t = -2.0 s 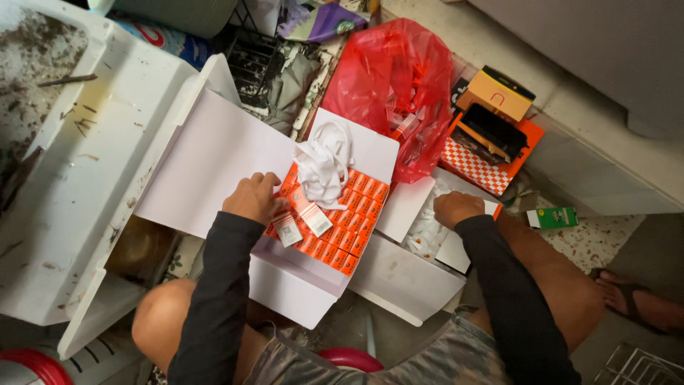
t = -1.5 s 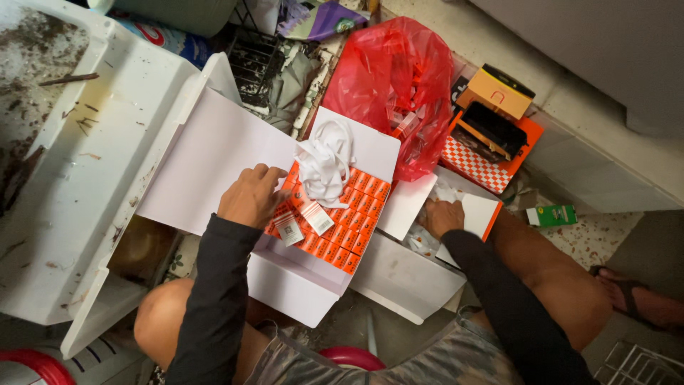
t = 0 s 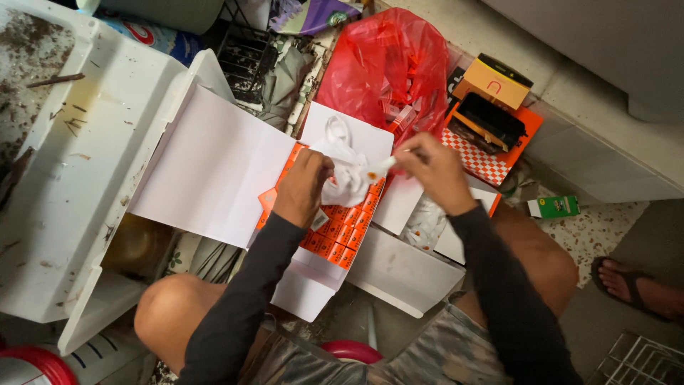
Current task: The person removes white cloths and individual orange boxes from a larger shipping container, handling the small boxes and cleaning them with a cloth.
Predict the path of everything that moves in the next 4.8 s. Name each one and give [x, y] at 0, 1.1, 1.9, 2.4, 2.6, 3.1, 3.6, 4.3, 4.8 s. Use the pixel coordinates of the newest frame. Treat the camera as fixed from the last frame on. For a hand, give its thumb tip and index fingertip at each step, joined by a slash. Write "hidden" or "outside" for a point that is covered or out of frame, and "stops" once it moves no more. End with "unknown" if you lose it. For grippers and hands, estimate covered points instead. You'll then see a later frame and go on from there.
white cloth: [342, 169] [348, 160] [355, 165] [355, 172] [353, 170] [333, 170] [338, 176] [312, 161] [340, 172]
small white nozzle bottle: [381, 168] [358, 162] [375, 152] [374, 142] hidden hidden hidden [355, 172] [363, 162]
left hand: [332, 170]/[332, 169] [343, 174]/[335, 163] [360, 188]/[354, 156] [342, 173]/[354, 153] [354, 179]/[341, 142] [326, 162]/[324, 156] [340, 172]/[336, 156] [292, 140]/[301, 137] [338, 173]/[338, 163]
right hand: [397, 156]/[398, 149] [364, 161]/[364, 154] [380, 144]/[370, 147] [372, 152]/[378, 134] [365, 158]/[365, 154] [344, 178]/[340, 159] [352, 173]/[358, 163] [356, 169]/[363, 156] [358, 170]/[353, 160]

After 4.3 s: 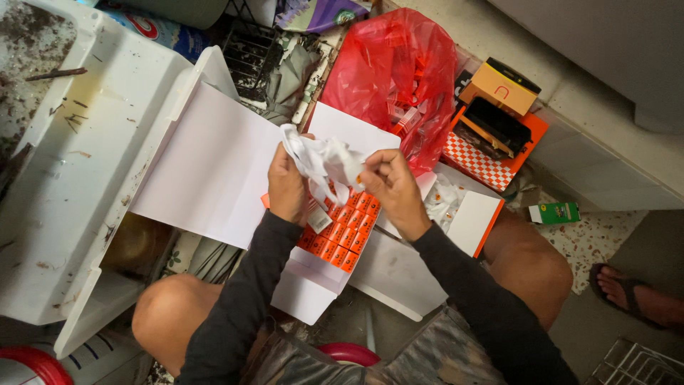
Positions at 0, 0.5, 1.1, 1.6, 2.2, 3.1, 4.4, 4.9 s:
white cloth: [318, 163] [348, 175] [346, 170] [359, 183] [354, 183] [358, 171] [352, 182] [364, 169]
small white nozzle bottle: [363, 175] [372, 166] [384, 154] [377, 157] [390, 151] [378, 158] [377, 162] [374, 150]
left hand: [300, 141]/[308, 138] [347, 177]/[346, 165] [341, 167]/[329, 144] [370, 192]/[359, 165] [346, 174]/[346, 162] [366, 184]/[366, 157] [352, 171]/[346, 167] [357, 175]/[354, 163]
right hand: [365, 173]/[372, 160] [367, 175]/[361, 164] [394, 154]/[388, 144] [387, 159]/[379, 151] [391, 154]/[390, 137] [376, 166]/[383, 153] [376, 170]/[380, 151] [372, 171]/[380, 144]

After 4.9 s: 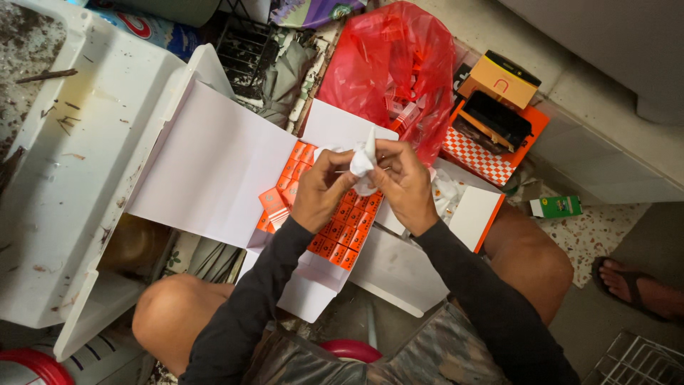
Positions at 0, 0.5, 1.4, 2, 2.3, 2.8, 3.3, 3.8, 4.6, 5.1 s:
white cloth: [360, 166] [349, 158] [355, 155] [354, 159] [353, 160] [323, 151] [308, 131] [318, 132] [345, 154] [352, 158]
small white nozzle bottle: [370, 147] [365, 143] [357, 137] [373, 149] [368, 153] [361, 157] [350, 163] [397, 127] [394, 144] [374, 137]
left hand: [354, 173]/[350, 160] [359, 169]/[334, 145] [353, 164]/[348, 132] [356, 173]/[351, 149] [349, 171]/[345, 143] [305, 142]/[304, 125] [279, 128]/[266, 95] [287, 129]/[266, 94] [337, 154]/[315, 166] [325, 152]/[330, 132]
right hand: [369, 167]/[376, 140] [362, 173]/[363, 157] [372, 161]/[373, 148] [365, 168]/[366, 153] [363, 165]/[364, 153] [361, 177]/[367, 169] [349, 184]/[355, 176] [392, 149]/[385, 138] [387, 168]/[387, 152] [370, 164]/[379, 140]

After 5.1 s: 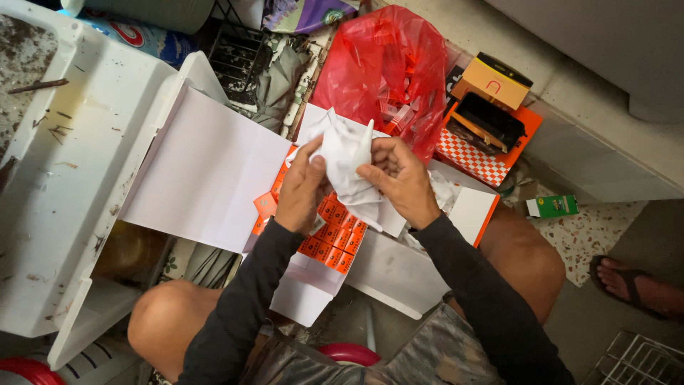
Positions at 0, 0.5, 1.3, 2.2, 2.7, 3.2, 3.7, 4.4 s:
white cloth: [345, 163] [342, 169] [330, 163] [338, 162] [337, 163] [339, 168] [329, 180] [344, 178]
small white nozzle bottle: [367, 141] [367, 148] [374, 156] [378, 161] [374, 171] [375, 167] [364, 166] [391, 161]
left hand: [318, 157]/[324, 137] [330, 162]/[344, 158] [371, 195]/[358, 157] [364, 183]/[353, 185] [363, 193]/[350, 187] [368, 198]/[351, 184] [333, 174]/[328, 164] [328, 160]/[336, 150]
right hand: [363, 168]/[371, 144] [358, 166]/[364, 155] [362, 164]/[371, 157] [365, 153]/[371, 166] [361, 163]/[372, 173] [367, 161]/[372, 167] [379, 150]/[374, 155] [396, 150]/[403, 144]

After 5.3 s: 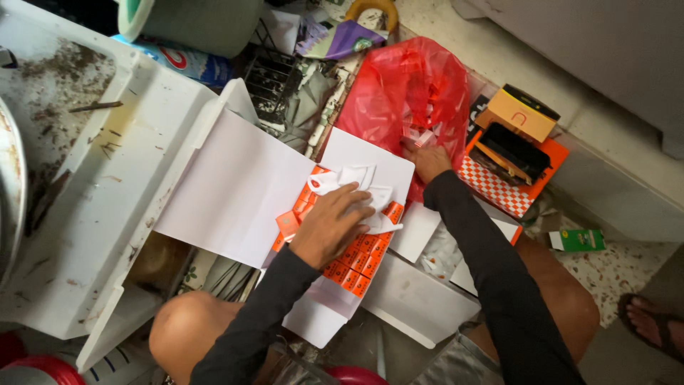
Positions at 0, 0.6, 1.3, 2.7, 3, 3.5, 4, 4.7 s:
small white nozzle bottle: hidden hidden [427, 212] [436, 194] [409, 208] [401, 205] hidden hidden
small orange and white box: [420, 142] [410, 165] [390, 213] [372, 224] [375, 238] [378, 238] [376, 233] [377, 231]
left hand: [371, 226]/[373, 213] [353, 208]/[357, 197] [382, 227]/[382, 186] [370, 230]/[366, 202] [376, 233]/[379, 208] [380, 235]/[380, 204] [377, 224]/[369, 187] [379, 226]/[372, 204]
right hand: [413, 158]/[401, 156] [414, 152]/[410, 146] [399, 216]/[414, 180] [429, 194]/[413, 179] [418, 201]/[406, 186] [393, 206]/[394, 198] [397, 209]/[403, 191] [389, 214]/[388, 204]

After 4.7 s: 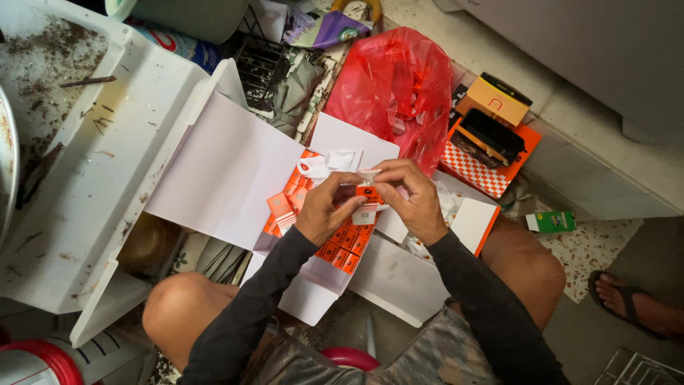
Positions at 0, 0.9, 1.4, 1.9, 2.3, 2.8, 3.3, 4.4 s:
white cloth: [331, 166] [331, 166] [331, 166] [331, 166] [341, 180] [347, 169] [352, 172] [364, 180]
small orange and white box: [366, 201] [367, 204] [362, 201] [336, 179] [309, 173] [322, 175] [323, 168] [321, 168]
left hand: [367, 199]/[361, 179] [367, 202]/[367, 178] [356, 195]/[358, 175] [329, 171]/[323, 157] [309, 161]/[297, 153] [327, 178]/[317, 168] [314, 168]/[305, 159] [328, 174]/[296, 155]
right hand: [376, 185]/[375, 176] [375, 183]/[380, 179] [374, 192]/[374, 171] [382, 182]/[385, 157] [346, 202]/[330, 179] [362, 168]/[370, 140] [357, 186]/[358, 169] [353, 201]/[360, 179]

